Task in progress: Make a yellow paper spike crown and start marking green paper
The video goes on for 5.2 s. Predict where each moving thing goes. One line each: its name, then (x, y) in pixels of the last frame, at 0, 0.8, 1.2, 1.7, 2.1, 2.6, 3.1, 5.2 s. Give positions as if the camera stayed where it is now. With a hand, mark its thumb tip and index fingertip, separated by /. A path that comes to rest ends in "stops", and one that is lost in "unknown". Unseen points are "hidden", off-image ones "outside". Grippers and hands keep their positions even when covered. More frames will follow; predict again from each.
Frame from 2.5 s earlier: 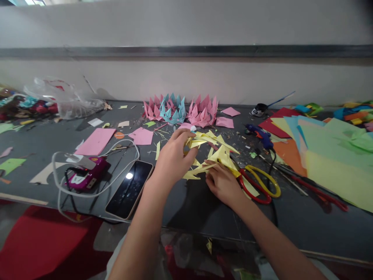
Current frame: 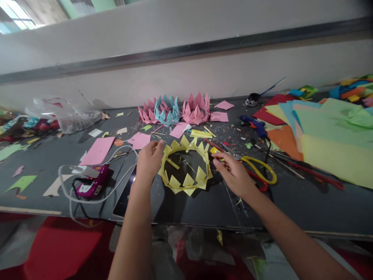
yellow paper spike crown: (186, 166) (182, 174) (178, 189) (177, 189) (179, 189) (180, 189) (180, 190) hidden
left hand: (164, 142)/(164, 147) (182, 150)/(184, 157) (190, 176)/(188, 184) (193, 177)/(190, 184) (196, 164)/(189, 178) (194, 175)/(193, 185) (192, 172)/(189, 183) unknown
right hand: (214, 161)/(211, 158) (207, 161)/(199, 159) (205, 177)/(198, 176) (203, 181)/(196, 184) (200, 180)/(196, 180) (199, 180)/(195, 179) (203, 177)/(199, 176) (270, 137)/(269, 139)

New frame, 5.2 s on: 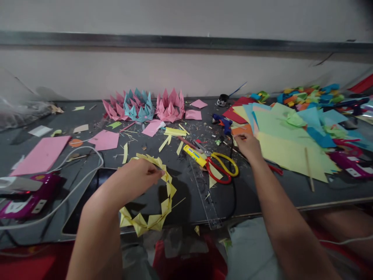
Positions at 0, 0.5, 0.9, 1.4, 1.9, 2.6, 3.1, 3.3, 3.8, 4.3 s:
blue hot glue gun: (223, 123) (221, 123) (237, 114) (194, 154) (182, 161) stops
right hand: (234, 136)/(234, 138) (223, 124)/(226, 130) (240, 124)/(239, 120) (203, 161)/(209, 153) (198, 168)/(204, 161) (197, 168)/(204, 162) (199, 168)/(203, 161) stops

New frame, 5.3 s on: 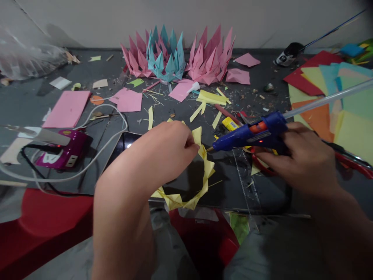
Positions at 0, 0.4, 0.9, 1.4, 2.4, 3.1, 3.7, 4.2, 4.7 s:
blue hot glue gun: (257, 132) (257, 132) (258, 132) (258, 132) (336, 89) (311, 115) (317, 110) (329, 120) (329, 120)
right hand: (257, 146)/(264, 138) (256, 148)/(263, 139) (257, 146)/(263, 139) (258, 145)/(264, 136) (331, 108)/(360, 94) (326, 122)/(327, 119) (327, 106)/(311, 106) (266, 121)/(250, 110) (221, 142)/(210, 134)

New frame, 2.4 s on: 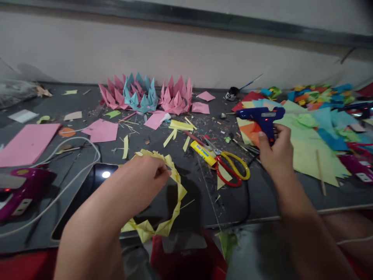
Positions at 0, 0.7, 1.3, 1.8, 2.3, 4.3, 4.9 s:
yellow paper spike crown: hidden (154, 196) (151, 200) (151, 200) (151, 200) hidden (171, 209)
blue hot glue gun: (262, 120) (258, 136) (254, 134) (264, 140) stops
yellow glue stick: (203, 153) (203, 153) (203, 153) (203, 153) (203, 153) (207, 152) (197, 173)
right hand: (258, 135)/(270, 125) (265, 141)/(266, 139) (252, 135)/(246, 134) (210, 152)/(200, 144) (180, 171)/(173, 164) (212, 162)/(212, 154) (211, 179)/(203, 171)

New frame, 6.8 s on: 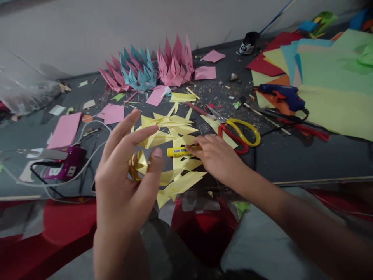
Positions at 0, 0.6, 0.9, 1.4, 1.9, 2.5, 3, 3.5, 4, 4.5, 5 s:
yellow paper spike crown: (169, 159) (167, 159) (142, 157) (118, 151) (128, 148) (125, 149) (134, 146) (142, 140) (146, 138) (160, 128) (160, 126)
yellow glue stick: (182, 152) (184, 148) (210, 116) (205, 127) (201, 132) stops
left hand: (158, 155)/(158, 130) (152, 154)/(154, 131) (94, 150)/(104, 134) (58, 153)/(65, 144) (75, 154)/(79, 145) (73, 158)/(70, 148) (80, 156)/(80, 147) (96, 153)/(94, 146) (101, 151)/(101, 147) (123, 131)/(125, 129) (132, 125)/(113, 121)
right hand: (195, 153)/(187, 150) (198, 149)/(187, 142) (220, 127)/(208, 108) (215, 134)/(209, 122) (202, 142)/(196, 136) (187, 176)/(182, 183) (230, 124)/(228, 125) (192, 165)/(189, 159) (188, 165)/(186, 156) (189, 169)/(187, 160) (190, 165)/(186, 156)

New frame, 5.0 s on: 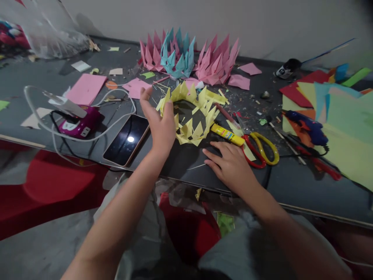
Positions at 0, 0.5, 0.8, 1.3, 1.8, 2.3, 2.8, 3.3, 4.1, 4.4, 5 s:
left hand: (170, 103)/(155, 91) (170, 116)/(172, 111) (186, 131)/(195, 129) (201, 166)/(206, 161) (206, 163)/(213, 158) (212, 167)/(217, 160) (207, 162)/(212, 156) (210, 174)/(214, 164) (214, 181)/(214, 180) (200, 155)/(200, 156) (185, 124)/(183, 117)
right hand: (207, 160)/(203, 151) (210, 162)/(206, 154) (215, 163)/(209, 152) (220, 183)/(213, 176) (227, 172)/(223, 157) (222, 171)/(217, 162) (223, 172)/(217, 167) (231, 188)/(224, 193) (216, 200)/(213, 205) (215, 192)/(216, 199) (217, 155)/(220, 170)

